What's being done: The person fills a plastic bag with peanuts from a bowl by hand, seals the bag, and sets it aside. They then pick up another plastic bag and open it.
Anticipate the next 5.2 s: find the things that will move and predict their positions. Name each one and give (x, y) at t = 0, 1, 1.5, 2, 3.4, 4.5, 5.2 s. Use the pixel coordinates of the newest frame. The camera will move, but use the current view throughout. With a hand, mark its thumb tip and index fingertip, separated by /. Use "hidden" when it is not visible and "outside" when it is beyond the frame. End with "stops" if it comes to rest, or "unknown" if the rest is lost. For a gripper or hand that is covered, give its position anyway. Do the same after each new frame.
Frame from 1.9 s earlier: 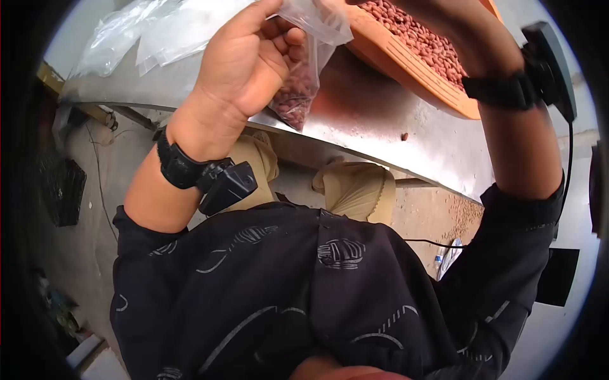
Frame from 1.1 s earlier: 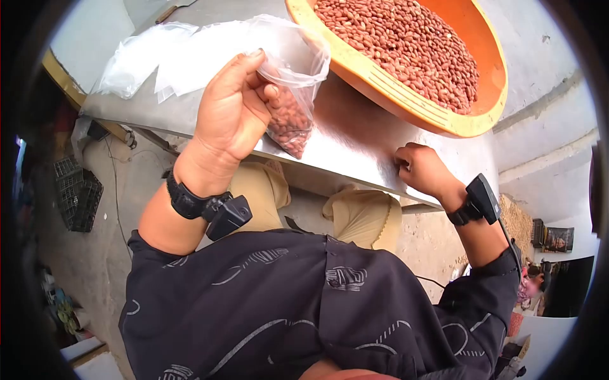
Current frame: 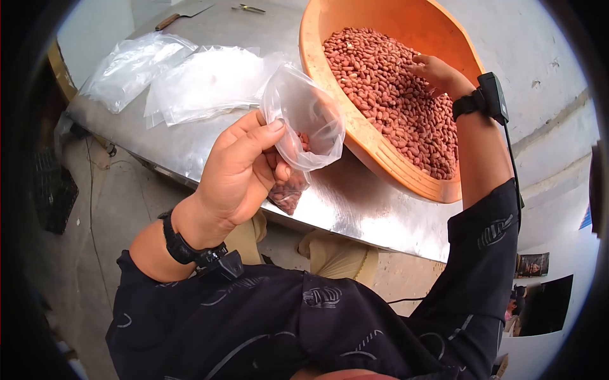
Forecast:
clear plastic bag of peanuts: (300, 141) (294, 158) (295, 161) (296, 144) (297, 165) (302, 146) (296, 154)
right hand: (406, 67)/(409, 62) (301, 81)/(300, 81) (300, 108)/(290, 91) (415, 134)/(419, 124) (285, 108)/(277, 102) (356, 118)/(348, 94) (313, 63)/(313, 67)

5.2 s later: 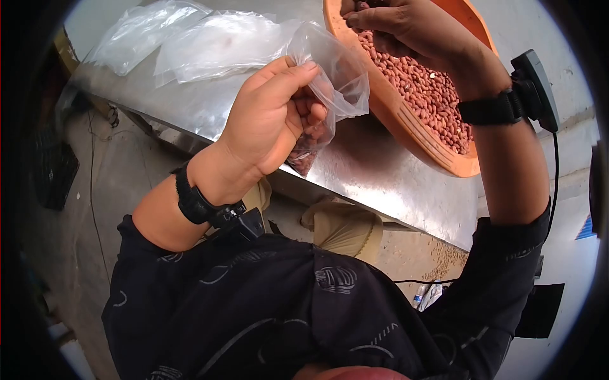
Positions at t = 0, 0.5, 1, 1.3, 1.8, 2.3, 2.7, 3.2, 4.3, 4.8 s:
clear plastic bag of peanuts: (325, 103) (321, 113) (325, 91) (324, 90) (322, 99) (321, 107) (322, 94) (324, 91) (321, 110) (324, 94)
right hand: (347, 19)/(346, 23) (332, 54)/(319, 58) (410, 61)/(411, 60) (361, 51)/(355, 40) (402, 62)/(398, 62) (309, 48)/(305, 52) (422, 54)/(423, 55) (384, 54)/(393, 56) (308, 53)/(307, 55) (402, 63)/(406, 63)

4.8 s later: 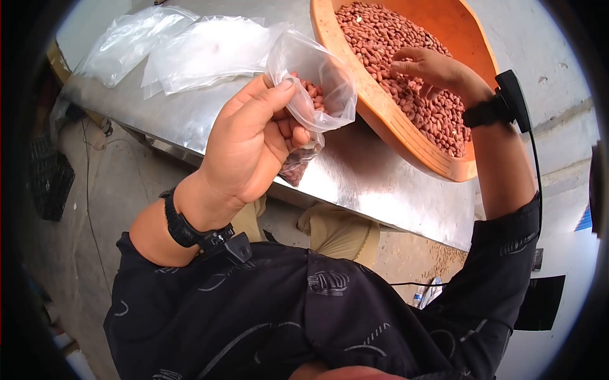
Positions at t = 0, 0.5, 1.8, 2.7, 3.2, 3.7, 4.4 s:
clear plastic bag of peanuts: (310, 106) (312, 106) (311, 100) (309, 103) (305, 123) (315, 99) (317, 100)
left hand: (282, 79)/(301, 86) (285, 75)/(304, 85) (284, 76)/(303, 82) (290, 75)/(304, 85) (284, 75)/(299, 82) (285, 78)/(309, 76) (291, 78)/(313, 77)
right hand: (394, 65)/(398, 64) (373, 82)/(369, 76) (438, 70)/(446, 74) (358, 15)/(355, 22) (299, 71)/(296, 70) (432, 65)/(435, 66) (390, 53)/(390, 50)

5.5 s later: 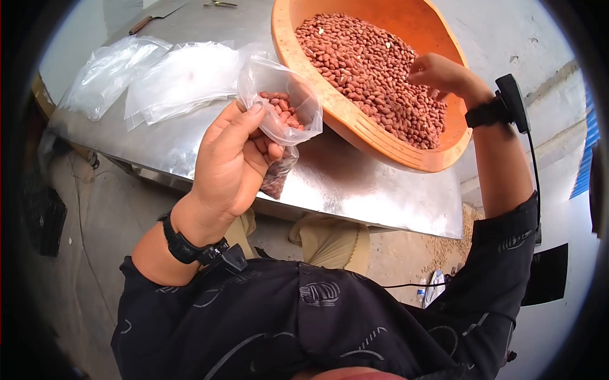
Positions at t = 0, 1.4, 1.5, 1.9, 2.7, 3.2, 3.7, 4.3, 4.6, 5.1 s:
clear plastic bag of peanuts: (282, 123) (283, 119) (284, 120) (275, 143) (268, 144) (283, 151) (375, 282) (364, 278) (365, 270) (372, 269)
left hand: (254, 105)/(272, 99) (263, 99)/(281, 97) (265, 99)/(280, 99) (251, 105)/(270, 111) (246, 63)/(259, 67) (237, 53)/(250, 53) (346, 269)/(359, 254) (341, 264)/(346, 262) (354, 263)/(358, 259) (353, 263)/(357, 256)
right hand: (410, 81)/(413, 79) (338, 34)/(334, 34) (303, 38)/(300, 40) (269, 100)/(266, 100) (305, 167)/(302, 141) (348, 156)/(344, 150) (415, 266)/(418, 263) (390, 286)/(391, 281) (384, 263)/(379, 256) (393, 264)/(393, 262)

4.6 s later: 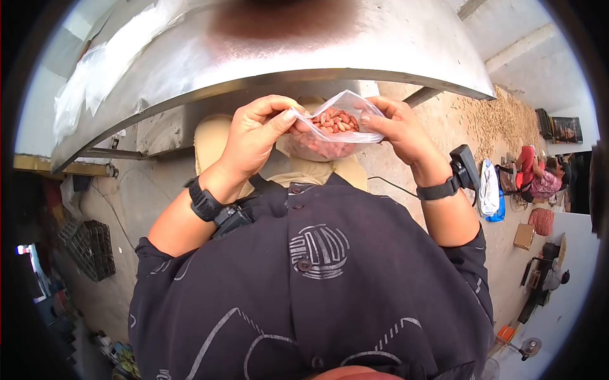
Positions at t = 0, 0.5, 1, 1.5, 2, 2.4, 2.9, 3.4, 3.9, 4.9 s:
clear plastic bag of peanuts: (329, 128) (337, 122) (337, 127) (335, 126) (341, 112) (332, 114) (333, 114) (340, 117) (338, 111) (346, 121)
left hand: (291, 113)/(300, 109) (294, 116)/(299, 107) (297, 129)/(303, 112) (296, 124)/(299, 107) (308, 104)/(311, 100) (307, 104)/(310, 96) (309, 113)/(315, 94) (304, 116)/(312, 99) (304, 106)/(301, 100) (312, 122)/(320, 99)
right hand: (364, 116)/(358, 110) (374, 111)/(376, 111) (386, 121)/(377, 106) (395, 111)/(396, 109) (398, 117)/(401, 95) (364, 114)/(364, 103) (371, 123)/(370, 117) (403, 108)/(399, 101) (405, 97)/(399, 93) (406, 110)/(407, 109)

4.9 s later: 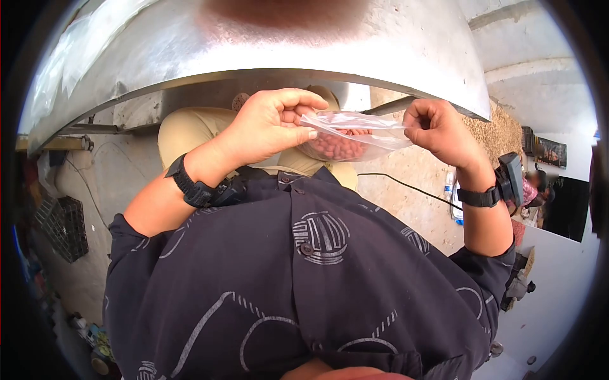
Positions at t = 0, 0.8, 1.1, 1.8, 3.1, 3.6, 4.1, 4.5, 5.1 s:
clear plastic bag of peanuts: (348, 136) (346, 134) (348, 134) (345, 135) (340, 129) (334, 124) (333, 128) stops
left hand: (314, 134)/(325, 108) (309, 133)/(315, 116) (316, 141)/(328, 113) (315, 127)/(322, 119) (285, 107)/(294, 98) (294, 110)/(303, 96) (290, 108)/(298, 92) (297, 115)/(304, 92) (299, 118)/(301, 103)
right hand: (410, 132)/(412, 132) (419, 124)/(414, 120) (401, 129)/(398, 117) (403, 118)/(402, 125) (405, 119)/(404, 118) (401, 109)/(400, 110) (391, 118)/(388, 113) (382, 112)/(380, 101) (335, 99)/(337, 93)

